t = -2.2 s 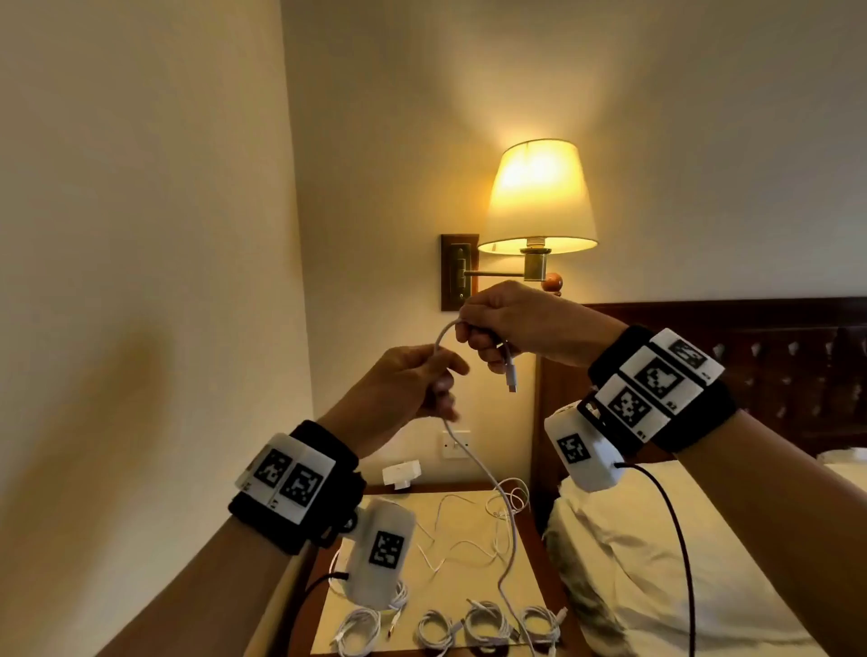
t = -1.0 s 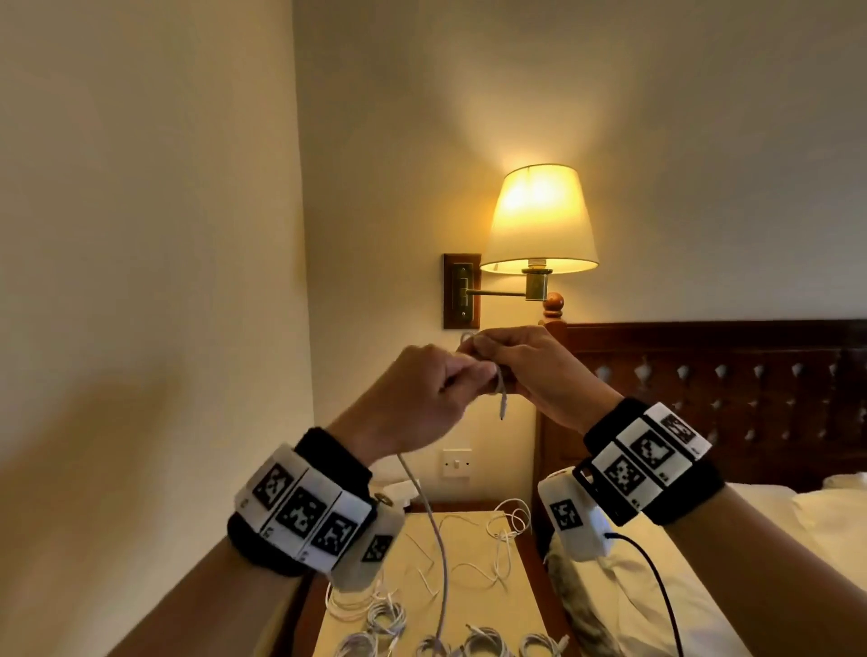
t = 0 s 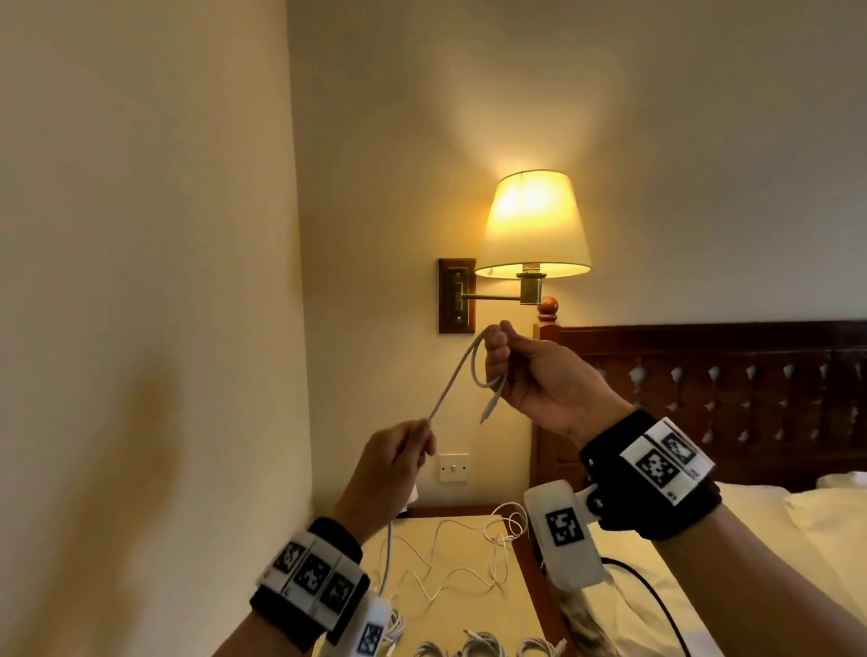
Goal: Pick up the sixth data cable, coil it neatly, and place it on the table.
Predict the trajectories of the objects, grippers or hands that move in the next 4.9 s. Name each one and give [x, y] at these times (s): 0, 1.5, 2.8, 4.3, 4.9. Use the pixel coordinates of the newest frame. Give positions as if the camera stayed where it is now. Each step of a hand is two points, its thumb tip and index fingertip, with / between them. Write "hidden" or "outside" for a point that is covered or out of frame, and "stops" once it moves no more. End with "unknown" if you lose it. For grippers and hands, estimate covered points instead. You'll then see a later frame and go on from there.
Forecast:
white data cable: [477, 366] [494, 368] [462, 394] [487, 389] [459, 391]
left hand: [429, 425]/[433, 460] [446, 468]/[439, 504] [439, 383]/[453, 415] [418, 435]/[431, 443] [425, 380]/[442, 393]
right hand: [506, 323]/[490, 325] [520, 325]/[502, 334] [490, 360]/[480, 366] [506, 353]/[492, 364] [481, 363]/[479, 376]

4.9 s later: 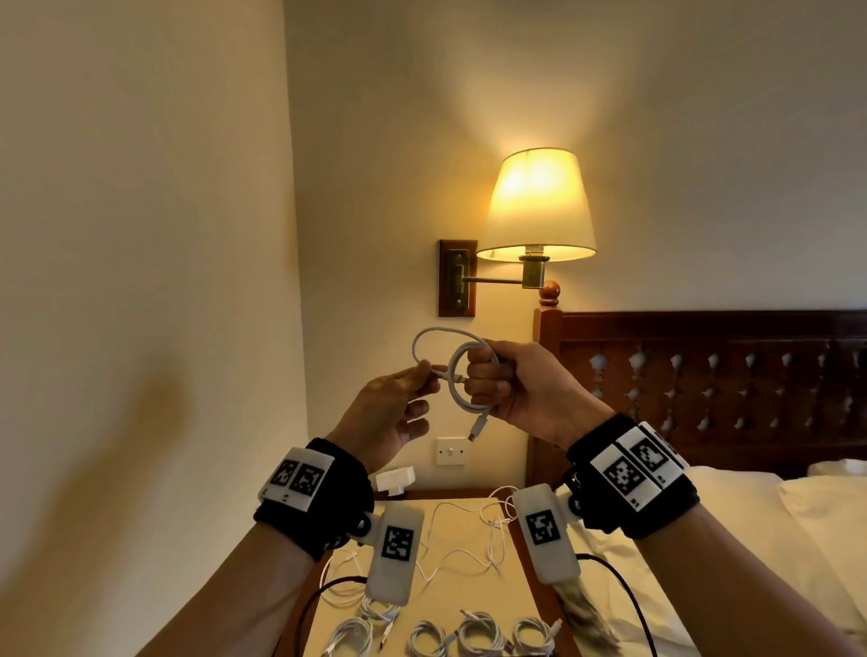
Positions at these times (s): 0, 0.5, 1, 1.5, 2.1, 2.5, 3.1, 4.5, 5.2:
white data cable: [463, 374] [461, 380] [482, 365] [475, 365] [465, 362] [457, 371] [452, 377] [441, 363] [456, 378]
left hand: [427, 362]/[445, 375] [453, 352]/[473, 395] [448, 403]/[459, 400] [480, 383]/[477, 365] [431, 335]/[441, 363] [443, 332]/[454, 366] [434, 337]/[445, 368] [409, 331]/[429, 362] [421, 349]/[437, 381]
right hand: [487, 345]/[485, 358] [475, 345]/[471, 364] [504, 332]/[496, 352] [498, 330]/[491, 353] [477, 316]/[478, 345] [459, 320]/[452, 354] [474, 359]/[469, 358] [471, 390]/[482, 430] [487, 389]/[478, 383]

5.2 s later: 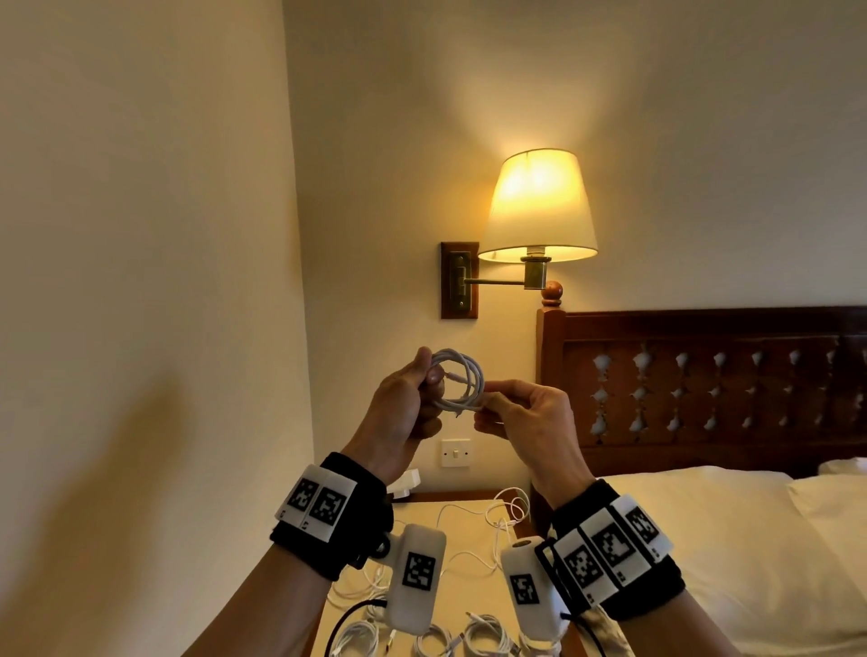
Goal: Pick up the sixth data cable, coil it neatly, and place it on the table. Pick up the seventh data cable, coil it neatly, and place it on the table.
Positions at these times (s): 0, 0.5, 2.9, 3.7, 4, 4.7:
white data cable: [457, 381] [448, 390] hidden [504, 600] stops
right hand: [488, 391]/[479, 385] [471, 385]/[453, 377] unknown

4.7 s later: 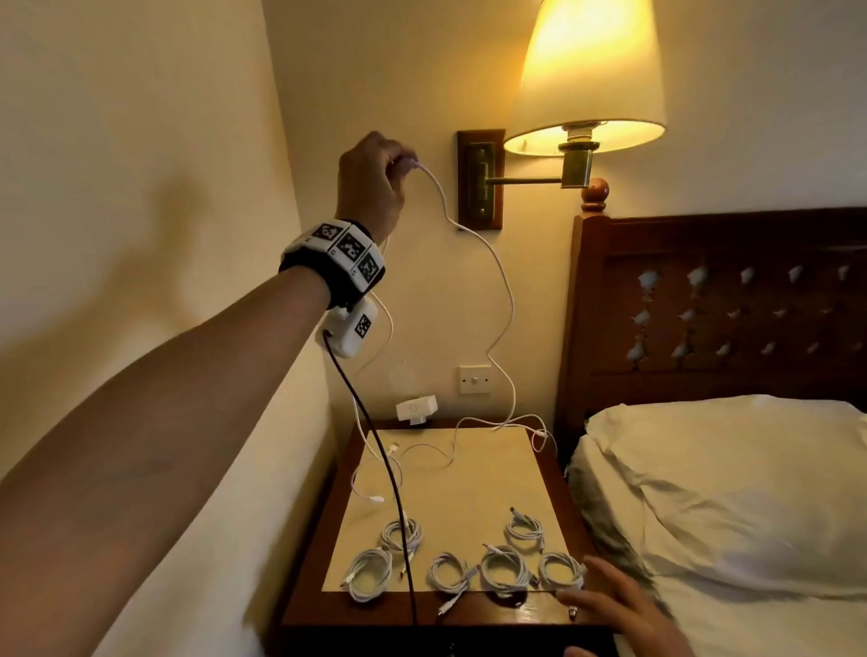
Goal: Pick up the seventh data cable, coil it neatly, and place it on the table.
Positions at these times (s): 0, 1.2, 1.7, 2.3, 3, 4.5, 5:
white data cable: hidden [408, 326] [422, 341] [420, 484] [415, 338] [491, 480] [465, 318]

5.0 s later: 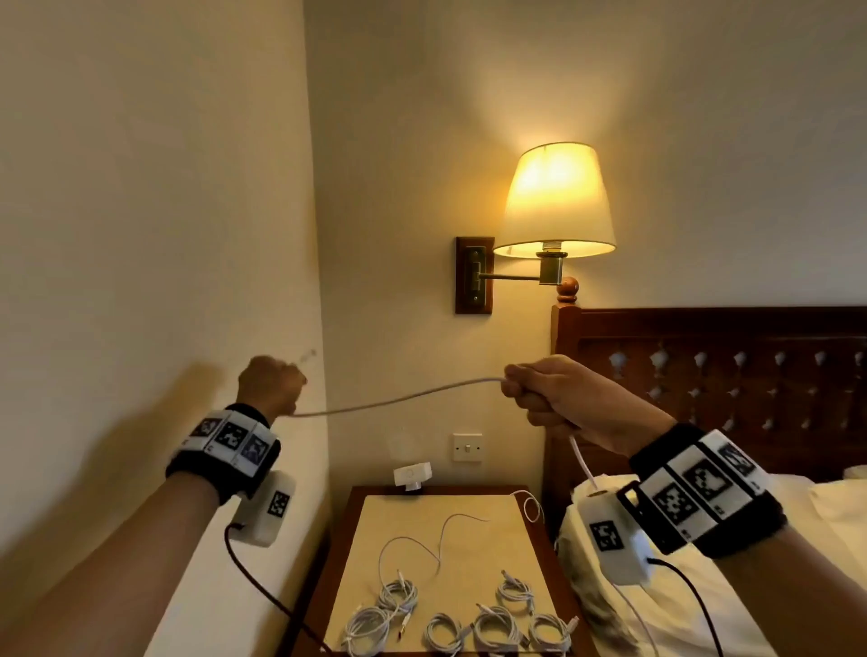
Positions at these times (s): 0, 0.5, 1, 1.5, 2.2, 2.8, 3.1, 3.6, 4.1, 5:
white data cable: [467, 383] [409, 350] [435, 335] [439, 345] [414, 364] [425, 410] [417, 371] [400, 378] [478, 405] [460, 377]
left hand: [295, 371]/[294, 384] [354, 352]/[354, 378] [425, 323]/[438, 339] [440, 341]/[449, 351] [342, 352]/[347, 382] [385, 365]/[382, 361] [383, 361]/[388, 384] [407, 350]/[410, 378] [438, 488]/[436, 520] [439, 334]/[440, 366]
right hand: [510, 357]/[511, 389] [462, 339]/[463, 366] [435, 311]/[437, 341] [441, 337]/[446, 368] [479, 354]/[487, 386] [474, 373]/[482, 404] [475, 363]/[477, 394] [493, 357]/[491, 385] [540, 324]/[528, 339] [485, 364]/[473, 383]

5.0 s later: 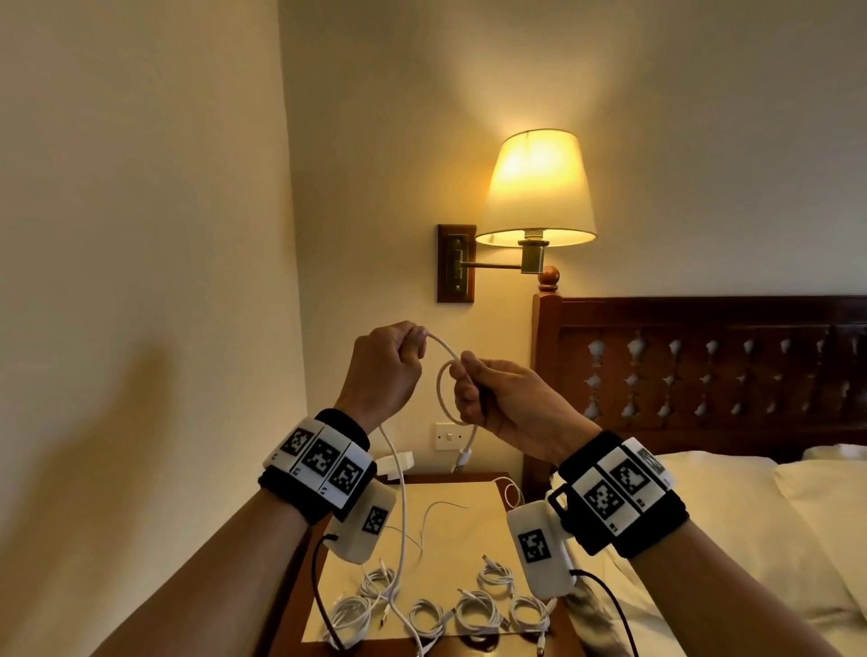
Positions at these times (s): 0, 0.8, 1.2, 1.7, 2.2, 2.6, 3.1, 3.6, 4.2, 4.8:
white data cable: [442, 366] [474, 403] [463, 393] [489, 362] [481, 383] [462, 386] [494, 362] [479, 386] [502, 347] [484, 390]
left hand: [421, 322]/[422, 354] [486, 374]/[480, 393] [457, 346]/[440, 378] [434, 445]/[436, 476] [475, 345]/[468, 368] [454, 336]/[437, 373] [491, 457]/[482, 494] [467, 347]/[452, 373] [431, 435]/[434, 464] [468, 357]/[452, 375]
right hand: [467, 352]/[455, 371] [464, 368]/[443, 387] [464, 361]/[441, 382] [506, 323]/[493, 327] [479, 348]/[454, 371] [473, 346]/[449, 368] [497, 318]/[473, 337] [474, 351]/[451, 379] [521, 313]/[505, 318] [478, 355]/[458, 386]

